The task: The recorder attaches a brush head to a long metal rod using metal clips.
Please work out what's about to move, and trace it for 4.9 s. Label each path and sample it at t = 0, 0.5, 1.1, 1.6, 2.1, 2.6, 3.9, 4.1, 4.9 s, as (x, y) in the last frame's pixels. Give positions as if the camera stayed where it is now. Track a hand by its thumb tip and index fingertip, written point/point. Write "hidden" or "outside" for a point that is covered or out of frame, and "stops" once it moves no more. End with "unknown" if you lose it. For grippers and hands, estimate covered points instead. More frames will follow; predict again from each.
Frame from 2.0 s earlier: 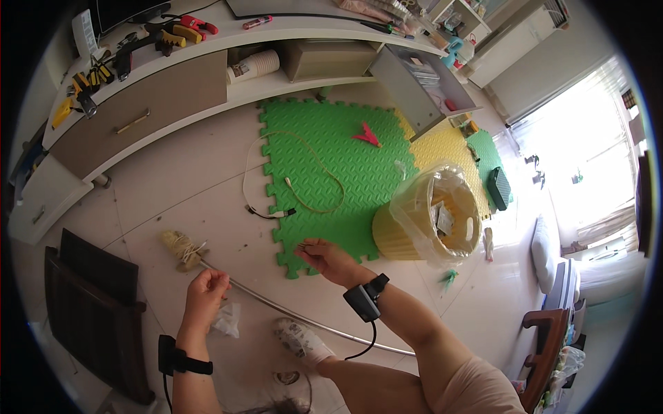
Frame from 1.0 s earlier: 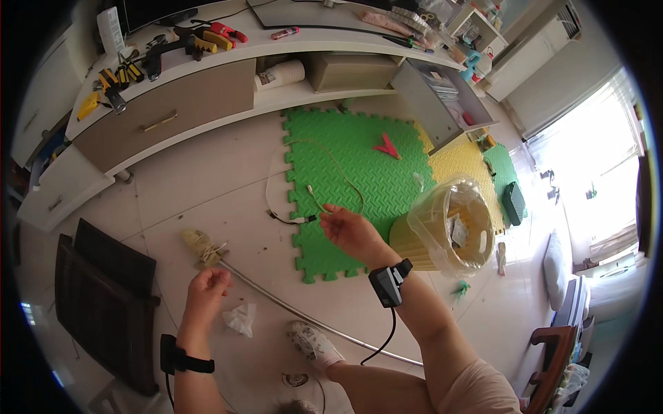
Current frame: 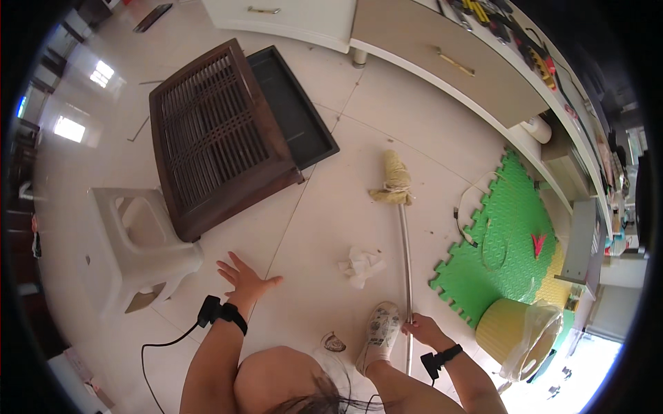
long metal rod with yellow cloth head: (408, 285) (395, 197) (349, 131) (375, 143) (412, 171) (419, 226) (454, 252) stops
left hand: (283, 282)/(230, 257) (290, 271)/(229, 259) (296, 271)/(235, 259) (295, 272)/(233, 260) (293, 272)/(231, 259) (290, 272)/(230, 260) stops
right hand: (404, 327)/(409, 327) (420, 251)/(417, 239) (359, 145)/(362, 129) (395, 167)/(395, 147) (435, 207)/(435, 183) (446, 265)/(446, 243) (435, 293)/(444, 291) (435, 293)/(441, 294) (433, 292)/(437, 293)

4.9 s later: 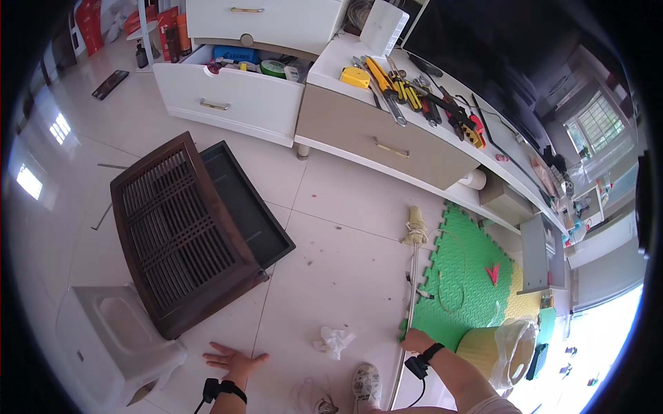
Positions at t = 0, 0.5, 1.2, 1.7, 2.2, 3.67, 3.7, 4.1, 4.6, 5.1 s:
long metal rod with yellow cloth head: (411, 305) (412, 304) (413, 304) (412, 313) (413, 312) (421, 264) (423, 264) (402, 273) (381, 274) (437, 294)
right hand: (404, 344)/(409, 344) (404, 343)/(409, 344) (402, 345)/(410, 347) (404, 347)/(413, 342) (403, 346)/(411, 340) (424, 290)/(426, 279) (426, 290)/(427, 280) (412, 308)/(415, 291) (397, 310)/(398, 294) (440, 341)/(444, 327)

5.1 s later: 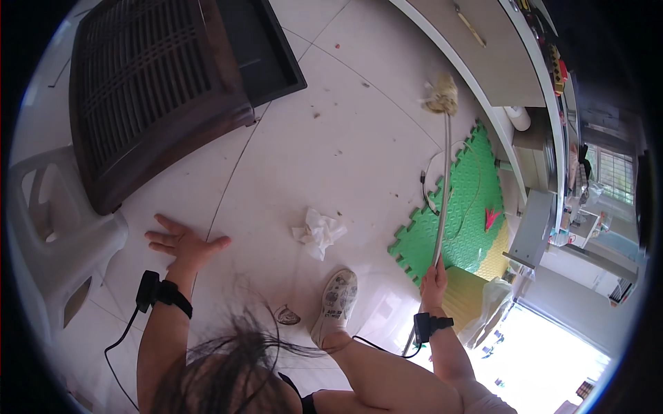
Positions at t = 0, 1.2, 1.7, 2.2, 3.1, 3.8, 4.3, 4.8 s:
long metal rod with yellow cloth head: (443, 212) (449, 183) (413, 237) (462, 202) (446, 161) (413, 253) (393, 234) (406, 191)
right hand: (430, 269)/(438, 253) (435, 217)/(441, 207) (410, 301)/(412, 310) (455, 215)/(448, 230) (438, 183)/(431, 199) (418, 314)/(416, 327) (401, 296)/(401, 310) (418, 246)/(413, 263)

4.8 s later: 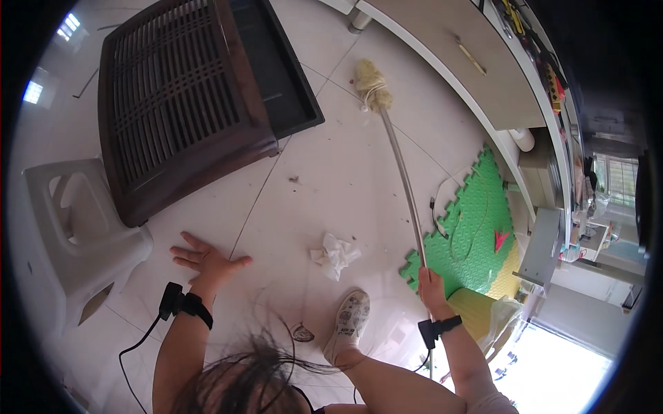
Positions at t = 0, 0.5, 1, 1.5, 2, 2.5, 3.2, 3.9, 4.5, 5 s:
long metal rod with yellow cloth head: (413, 215) (418, 253) (407, 258) (467, 246) (419, 263) (425, 265) (396, 351) (431, 270) (474, 226) (461, 199)
right hand: (424, 267)/(421, 283) (429, 311)/(428, 319) (430, 314)/(435, 322) (456, 284)/(448, 299) (419, 321)/(419, 334) (420, 324)/(422, 336) (411, 374)/(414, 380) (409, 341)/(417, 347) (450, 293)/(457, 306) (455, 253)/(456, 264)

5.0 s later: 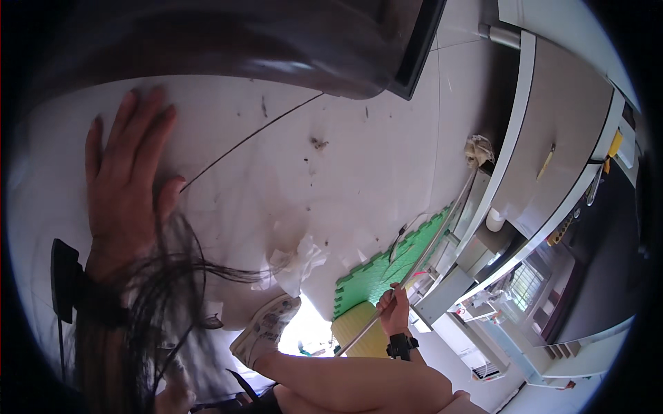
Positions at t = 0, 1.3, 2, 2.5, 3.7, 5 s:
long metal rod with yellow cloth head: (432, 243) (436, 248) (451, 235) (430, 235) (448, 226) (430, 250)
right hand: (398, 286)/(395, 297) (400, 303)/(393, 319) (445, 240)/(437, 257) (394, 273)/(386, 290) (442, 223)/(432, 242) (376, 307)/(374, 308)

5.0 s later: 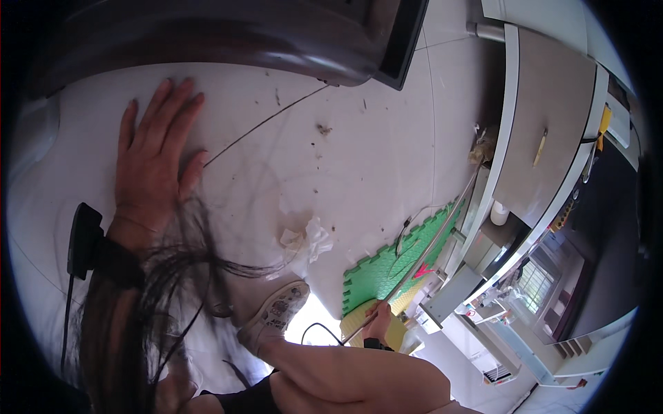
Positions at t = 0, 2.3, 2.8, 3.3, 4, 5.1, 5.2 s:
long metal rod with yellow cloth head: (433, 243) (432, 227) (431, 221) (427, 221) (424, 204) (440, 229) (431, 242)
right hand: (382, 301)/(380, 303) (401, 253)/(404, 249) (387, 273)/(395, 268) (365, 307)/(372, 303) (392, 239)/(400, 233) (378, 301)/(374, 302) (380, 313)/(375, 314)

